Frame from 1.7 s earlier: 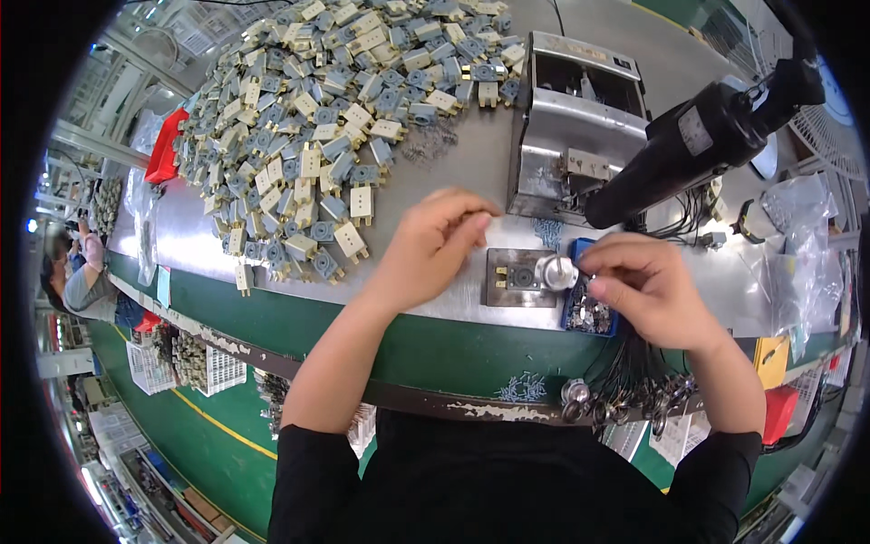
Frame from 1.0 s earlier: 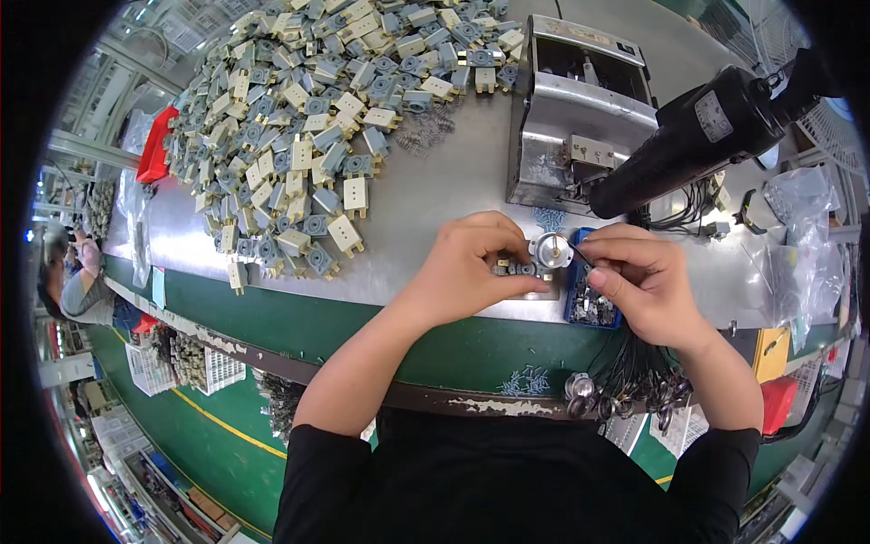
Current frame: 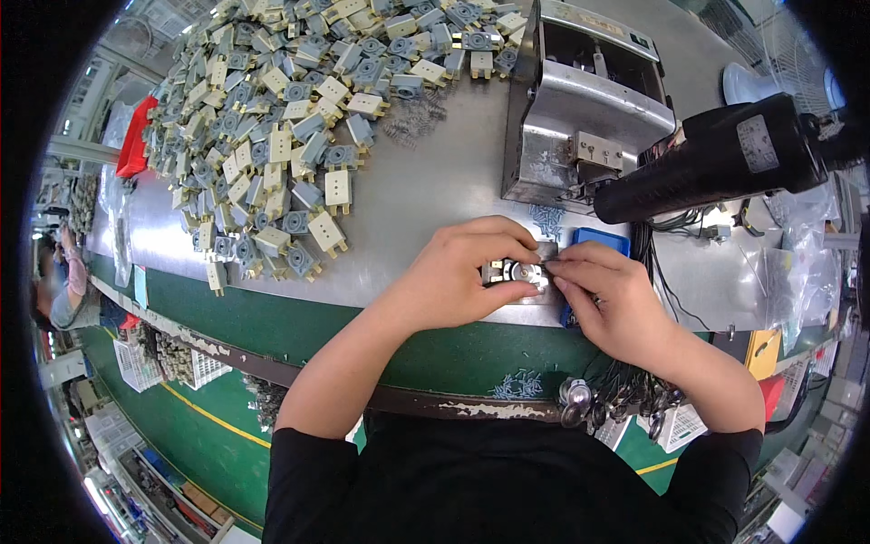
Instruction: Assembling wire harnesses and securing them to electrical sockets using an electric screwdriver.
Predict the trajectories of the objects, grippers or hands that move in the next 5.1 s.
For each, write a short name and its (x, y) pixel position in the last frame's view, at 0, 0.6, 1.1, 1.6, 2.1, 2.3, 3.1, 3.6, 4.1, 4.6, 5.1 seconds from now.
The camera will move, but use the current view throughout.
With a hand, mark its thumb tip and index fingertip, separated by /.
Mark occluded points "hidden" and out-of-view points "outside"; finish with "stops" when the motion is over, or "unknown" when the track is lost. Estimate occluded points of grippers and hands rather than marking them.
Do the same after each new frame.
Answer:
black electric screwdriver: (714, 160) (714, 160) (714, 160) (714, 160) (714, 160) (714, 160) (733, 99) (723, 108) (692, 229) (681, 256) (666, 279)
right hand: (565, 284)/(555, 268) (581, 284)/(554, 264) (562, 261)/(553, 252) (553, 271)/(547, 251) (624, 301)/(700, 273) (766, 220)/(697, 81) (845, 161)/(691, 20) (837, 167)/(667, 39) (821, 334)/(628, 95) (794, 366)/(622, 160) (780, 343)/(593, 142)

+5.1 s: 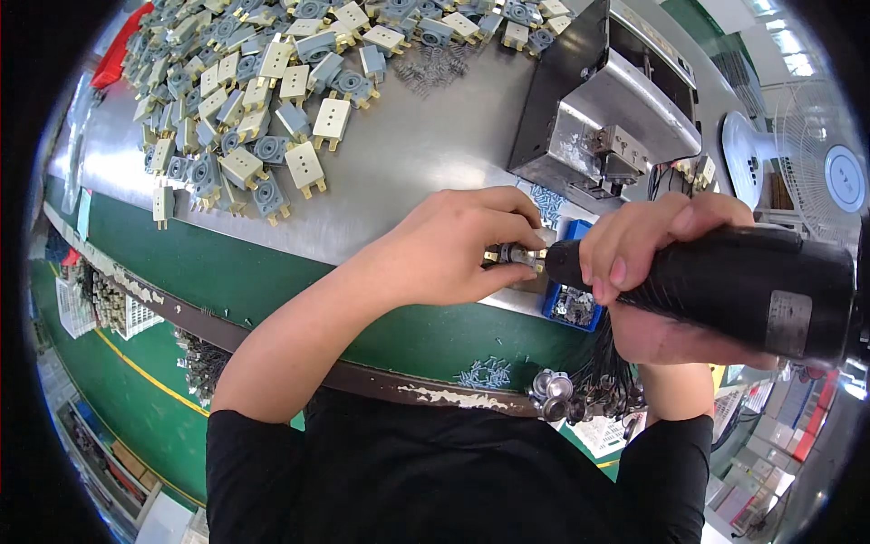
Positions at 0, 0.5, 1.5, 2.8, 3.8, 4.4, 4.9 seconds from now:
black electric screwdriver: (707, 283) (783, 165) (767, 168) (681, 247) (728, 164) stops
grey and cream socket block: (510, 254) (503, 256) (510, 254) (505, 254) (508, 285) (515, 282) (711, 162)
black wire with round metal cap: (519, 254) (511, 256) (520, 254) (511, 252) (520, 283) (525, 278) (701, 173)
left hand: (524, 277)/(533, 248) (514, 279)/(530, 251) (517, 275)/(532, 242) (525, 275)/(518, 245) (515, 295)/(525, 276) (515, 301)/(511, 252) (517, 428)/(549, 401)
right hand: (807, 347)/(669, 139) (859, 252)/(777, 89) (860, 254)/(727, 75) (782, 373)/(638, 151) (588, 290)/(598, 247) (540, 307)/(552, 274) (720, 168)/(718, 176)

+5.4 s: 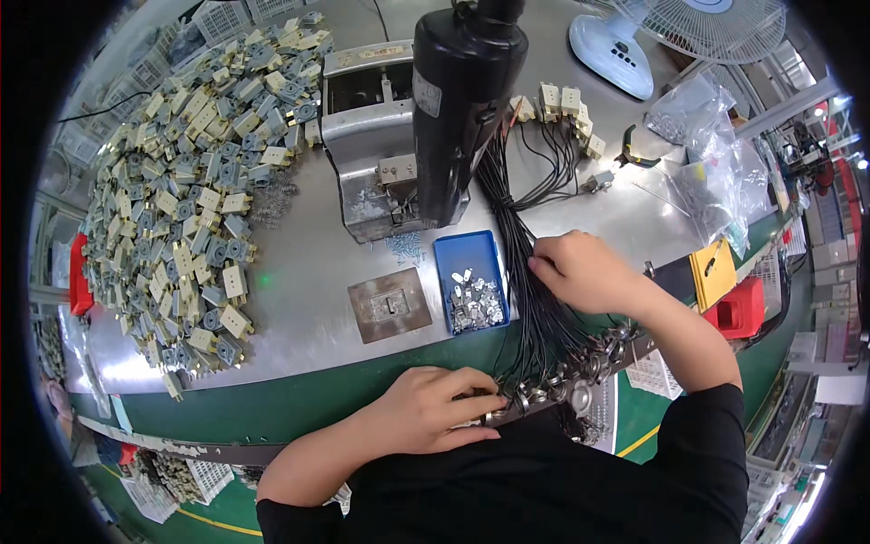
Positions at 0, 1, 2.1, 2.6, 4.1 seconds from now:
black wire with round metal cap: hidden (607, 332) (367, 334) (383, 314) (383, 305)
left hand: (491, 434)/(500, 405) (570, 415)/(571, 358) (362, 342)/(350, 335) (389, 328)/(400, 289) (399, 312)/(405, 292)
right hand: (534, 263)/(550, 266) (588, 309)/(556, 257) (404, 335)/(391, 324) (425, 315)/(413, 309) (437, 316)/(393, 297)

